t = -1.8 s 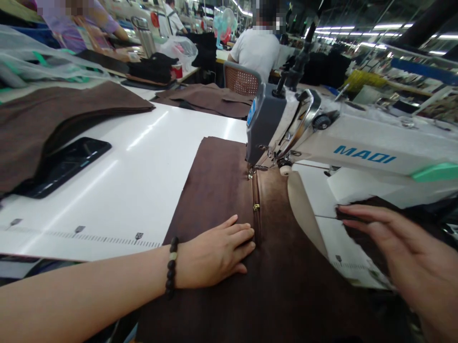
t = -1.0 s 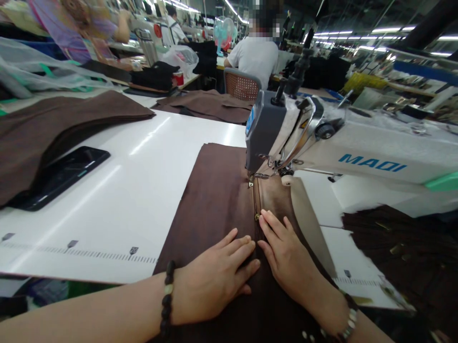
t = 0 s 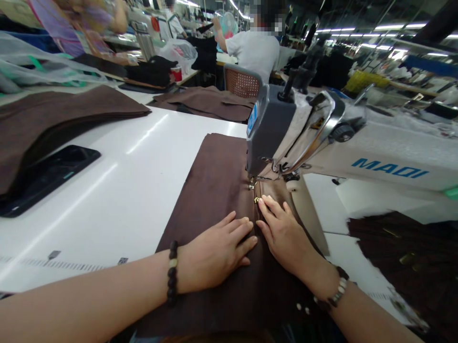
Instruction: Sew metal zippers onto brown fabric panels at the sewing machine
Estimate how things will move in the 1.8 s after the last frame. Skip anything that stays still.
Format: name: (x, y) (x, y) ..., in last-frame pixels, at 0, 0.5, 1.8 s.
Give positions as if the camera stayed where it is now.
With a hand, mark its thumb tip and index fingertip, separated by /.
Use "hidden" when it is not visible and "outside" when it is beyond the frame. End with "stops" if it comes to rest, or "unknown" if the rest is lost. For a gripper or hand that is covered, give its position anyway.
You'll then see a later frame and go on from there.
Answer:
brown fabric panel with metal zipper: (256, 238) (252, 220) (245, 198)
left hand: (250, 261)/(257, 242) (249, 240)/(256, 225) (245, 222)/(254, 211)
right hand: (262, 220)/(257, 201) (259, 204)/(256, 188) (257, 195)/(256, 187)

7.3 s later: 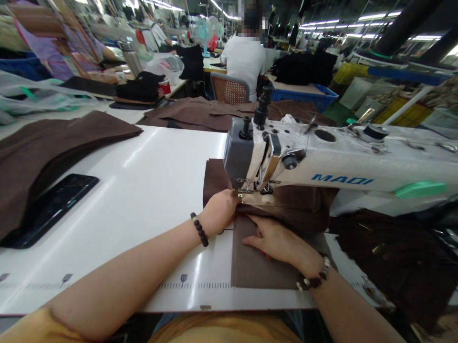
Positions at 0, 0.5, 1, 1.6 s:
brown fabric panel with metal zipper: (272, 210) (260, 200) (268, 216) (281, 216)
left hand: (238, 208)/(242, 208) (242, 199)/(245, 204) (242, 211)/(238, 213) (238, 215)/(236, 215)

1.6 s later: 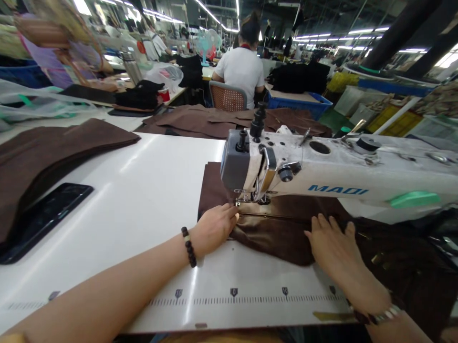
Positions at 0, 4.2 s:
left hand: (235, 224)/(234, 225) (244, 239)/(230, 216)

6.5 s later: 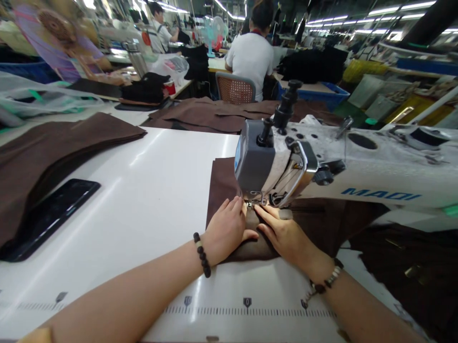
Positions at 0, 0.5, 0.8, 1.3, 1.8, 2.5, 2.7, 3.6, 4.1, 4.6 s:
brown fabric panel with metal zipper: (293, 217) (296, 218) (295, 217) (294, 215) (294, 216) (291, 228) (272, 263) (265, 261) (265, 257) (268, 267)
left hand: (257, 238)/(246, 206) (257, 238)/(246, 209) (257, 237)/(245, 208) (257, 234)/(246, 206) (257, 233)/(247, 203) (242, 222)/(242, 203) (239, 221)/(241, 210) (254, 242)/(254, 224) (254, 239)/(253, 219) (246, 266)/(248, 264)
right hand: (262, 224)/(255, 207) (262, 223)/(253, 207) (261, 222)/(253, 206) (260, 220)/(255, 206) (260, 219)/(254, 206) (267, 233)/(263, 217) (273, 247)/(260, 244) (266, 241)/(254, 222) (266, 238)/(254, 220) (266, 230)/(253, 238)

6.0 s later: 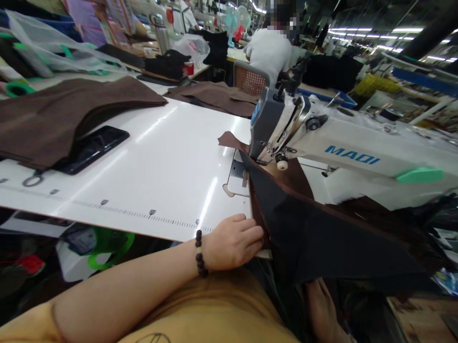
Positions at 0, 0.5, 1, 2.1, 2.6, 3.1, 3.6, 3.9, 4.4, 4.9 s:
brown fabric panel with metal zipper: (293, 219) (292, 217) (274, 209) (255, 234) (255, 233) (255, 224) (257, 221) (256, 220) (255, 214) (254, 208)
left hand: (266, 240)/(255, 247) (265, 243)/(256, 249) (258, 248)/(246, 251) (239, 263)/(245, 234) (245, 262)/(250, 234) (247, 256)/(251, 236) (246, 258)/(253, 234) (246, 255)/(252, 233) (246, 240)/(251, 223) (246, 223)/(250, 211)

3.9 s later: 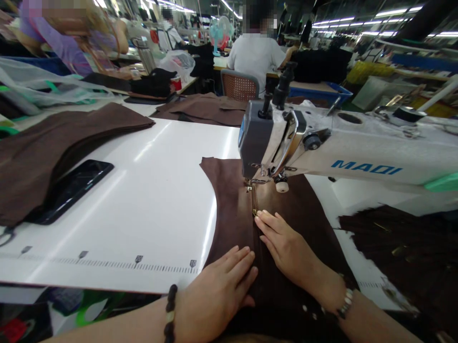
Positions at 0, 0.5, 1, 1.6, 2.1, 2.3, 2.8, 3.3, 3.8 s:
brown fabric panel with metal zipper: (261, 252) (259, 243) (257, 235) (257, 233) (257, 232) (256, 231) (254, 215) (255, 202) (253, 192)
left hand: (255, 303)/(259, 271) (252, 280)/(256, 255) (250, 257)/(254, 239) (248, 247)/(254, 228) (248, 257)/(255, 237) (248, 254)/(254, 235) (248, 233)/(252, 218) (248, 214)/(253, 203) (247, 203)/(249, 197)
right hand: (266, 235)/(253, 220) (262, 223)/(252, 209) (255, 210)/(252, 197) (258, 217)/(255, 196) (262, 232)/(254, 212) (261, 230)/(254, 211) (259, 214)/(254, 196) (257, 199)/(254, 190) (262, 192)/(257, 198)

